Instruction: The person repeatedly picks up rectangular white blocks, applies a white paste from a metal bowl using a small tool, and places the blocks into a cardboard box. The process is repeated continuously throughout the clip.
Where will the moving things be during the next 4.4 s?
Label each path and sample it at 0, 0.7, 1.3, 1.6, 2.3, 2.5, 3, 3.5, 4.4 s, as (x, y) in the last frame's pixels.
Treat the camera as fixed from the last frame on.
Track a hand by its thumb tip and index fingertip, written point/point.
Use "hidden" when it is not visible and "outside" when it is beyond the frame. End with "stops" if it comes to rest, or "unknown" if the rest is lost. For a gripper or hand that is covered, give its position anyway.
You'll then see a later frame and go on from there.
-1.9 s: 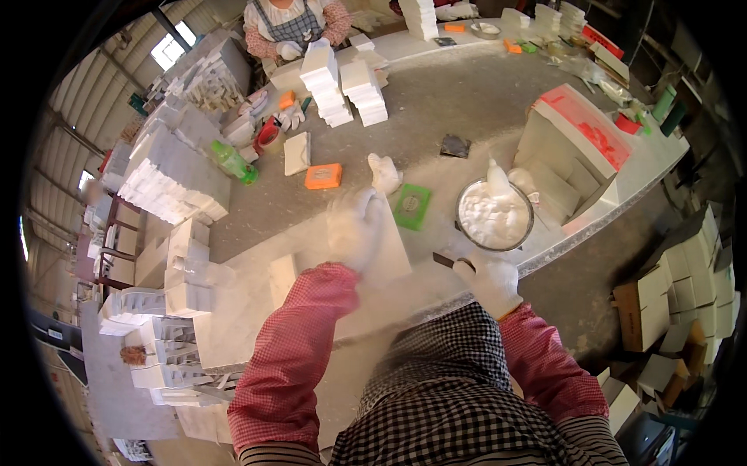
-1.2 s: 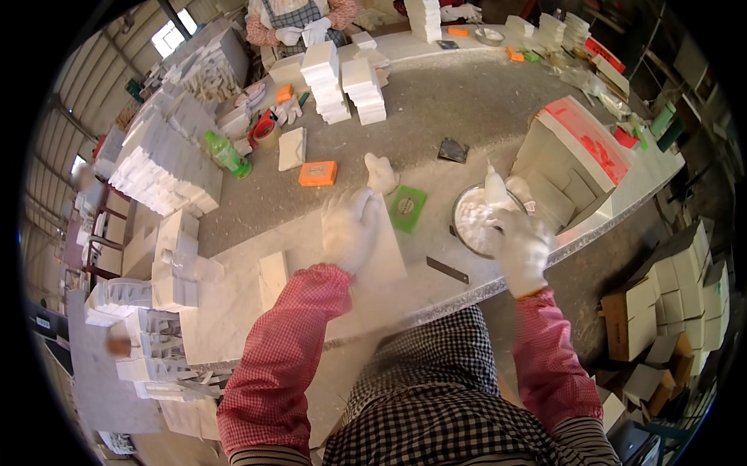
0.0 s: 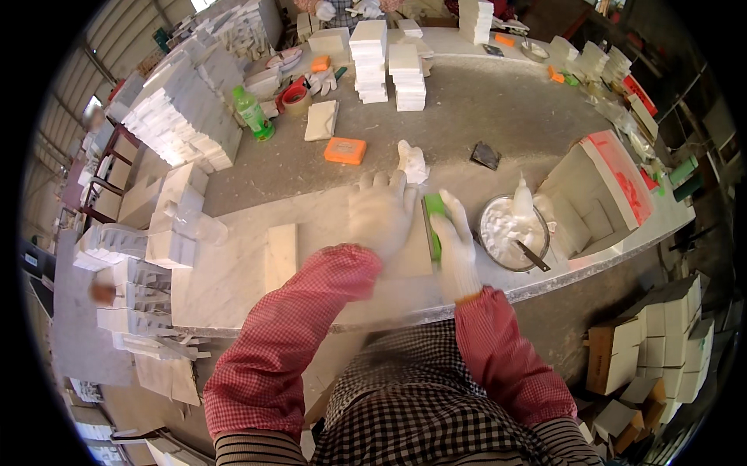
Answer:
green sanding block: (434, 225) (442, 257) (436, 231) (439, 251) (427, 204) (433, 245) (435, 255) (445, 260) (445, 260)
right hand: (438, 218)/(438, 198) (439, 253)/(447, 222) (435, 234)/(441, 205) (436, 255)/(445, 220) (430, 217)/(434, 183) (432, 254)/(439, 218) (435, 263)/(439, 228) (442, 264)/(450, 232) (442, 260)/(450, 230)

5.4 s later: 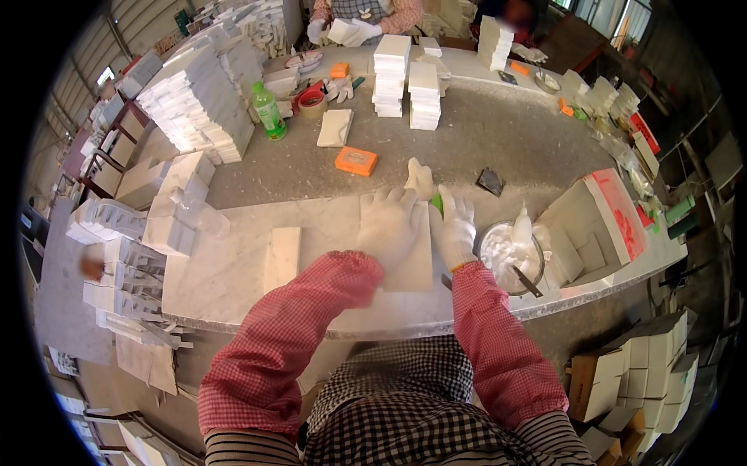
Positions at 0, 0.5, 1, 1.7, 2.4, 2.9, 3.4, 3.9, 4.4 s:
green sanding block: (437, 206) (441, 226) stops
white marble tile with gray blotch: (409, 259) (409, 259) (403, 257) (397, 262) (336, 337) (338, 345) (358, 351) (354, 354) (352, 360)
left hand: (418, 209)/(412, 201) (416, 208)/(412, 200) (416, 204)/(406, 186) (377, 320)/(356, 286) (360, 325)/(369, 310) (378, 338)/(370, 340) (383, 340)/(377, 338) (386, 344)/(383, 331) (384, 341)/(394, 327)
right hand: (432, 207)/(442, 186) (421, 262)/(436, 227) (431, 268)/(430, 257) (428, 276)/(422, 269) (395, 315)/(392, 318) (364, 322)/(391, 253) (387, 291)/(392, 276) (420, 268)/(404, 277) (441, 269)/(406, 265)

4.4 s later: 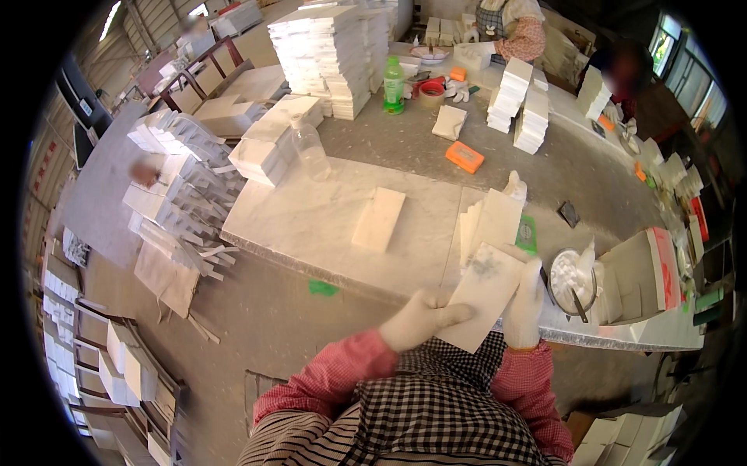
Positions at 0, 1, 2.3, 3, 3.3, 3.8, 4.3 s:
white marble tile with gray blotch: (481, 296) (461, 259) (399, 231) (374, 216) (374, 214) (384, 207) (369, 209)
left hand: (471, 308)/(478, 302) (448, 269)/(454, 267) (389, 237)/(390, 239) (368, 215)/(354, 222) (389, 213)/(357, 192) (393, 227)/(369, 186) (366, 198)/(346, 175)
right hand: (534, 260)/(503, 251) (476, 287)/(473, 263) (474, 294)/(470, 287) (459, 295)/(462, 291) stops

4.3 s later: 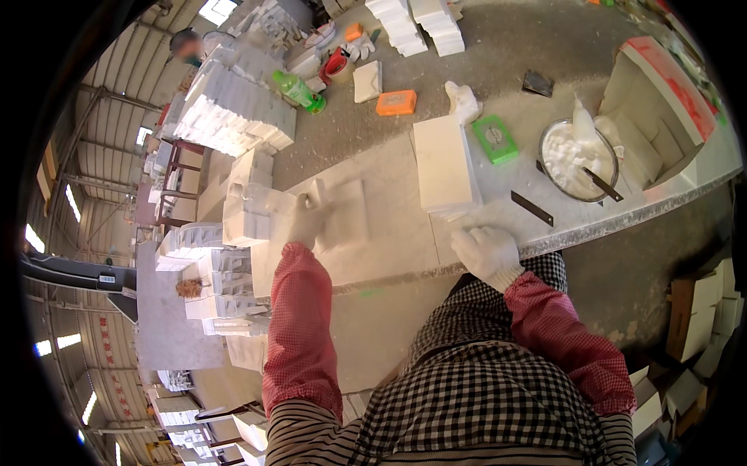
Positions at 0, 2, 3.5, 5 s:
left hand: (334, 205)/(310, 195) (448, 209)/(420, 179) (420, 208)/(411, 182) (447, 213)/(433, 184)
right hand: (459, 243)/(462, 241) (466, 242)/(466, 235) (487, 217)/(483, 220) (479, 164)/(478, 168)

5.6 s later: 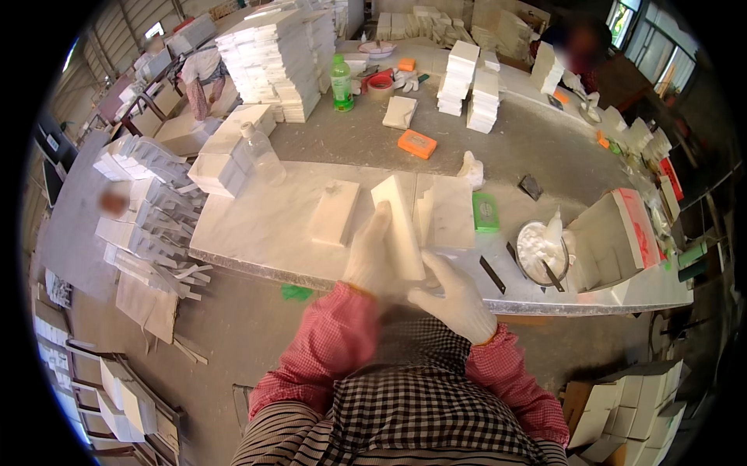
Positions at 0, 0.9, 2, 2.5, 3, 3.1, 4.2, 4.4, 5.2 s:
white marble tile: (398, 227) (429, 241) (403, 248) (329, 210) stops
white marble tile with gray veins: (453, 211) (453, 211) (453, 211) (453, 211) (453, 211) (453, 211) (446, 215) (429, 227) (409, 270)
left hand: (382, 203)/(403, 206) (424, 247)/(415, 222) (397, 233)/(398, 228) (318, 191)/(317, 196) (339, 204)/(313, 196) (346, 213)/(314, 196) (418, 241)/(424, 235) (415, 244)/(422, 245) (391, 277)/(400, 275)
right hand: (413, 295)/(421, 253) (441, 269)/(444, 246) (489, 239)/(489, 229) (462, 274)/(465, 266) (461, 274)/(464, 264) (460, 274)/(464, 264) (465, 249)/(461, 253) (448, 266)/(445, 260) (436, 257)/(437, 269)

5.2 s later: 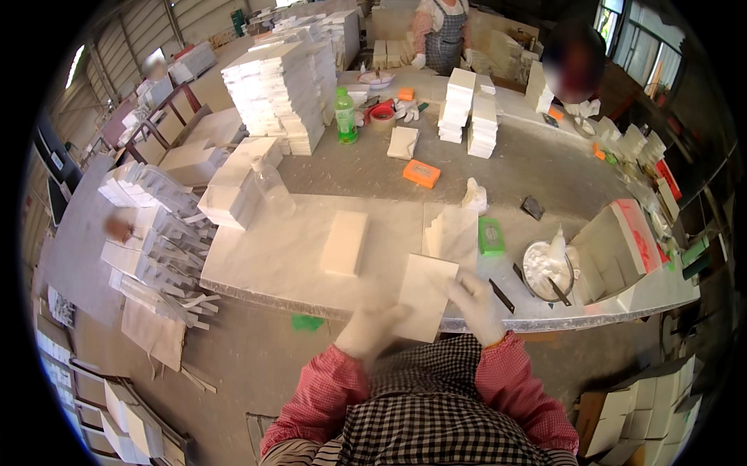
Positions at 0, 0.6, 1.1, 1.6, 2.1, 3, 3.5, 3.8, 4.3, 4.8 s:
white marble tile with gray veins: (423, 297) (271, 272) stops
white marble tile with gray veins: (460, 235) (460, 235) (460, 235) (456, 241) (447, 234) (398, 275) (411, 287) (408, 281) (401, 280) (361, 271)
left hand: (405, 305)/(413, 302) (260, 272)/(268, 273) (257, 268)/(253, 273) (415, 286)/(411, 248) (427, 266)/(419, 255) (380, 264)/(392, 277) (394, 274)/(405, 278) (386, 274)/(401, 274) (382, 269)/(401, 269) (335, 260)/(349, 262)
right hand: (447, 283)/(448, 294) (474, 288)/(472, 288) (472, 277)/(478, 265) (484, 263)/(477, 267) (480, 257)/(478, 261) (418, 301)/(428, 302) (441, 266)/(446, 268) (455, 255)/(451, 257) (431, 288)/(432, 290) (424, 324)/(424, 324)

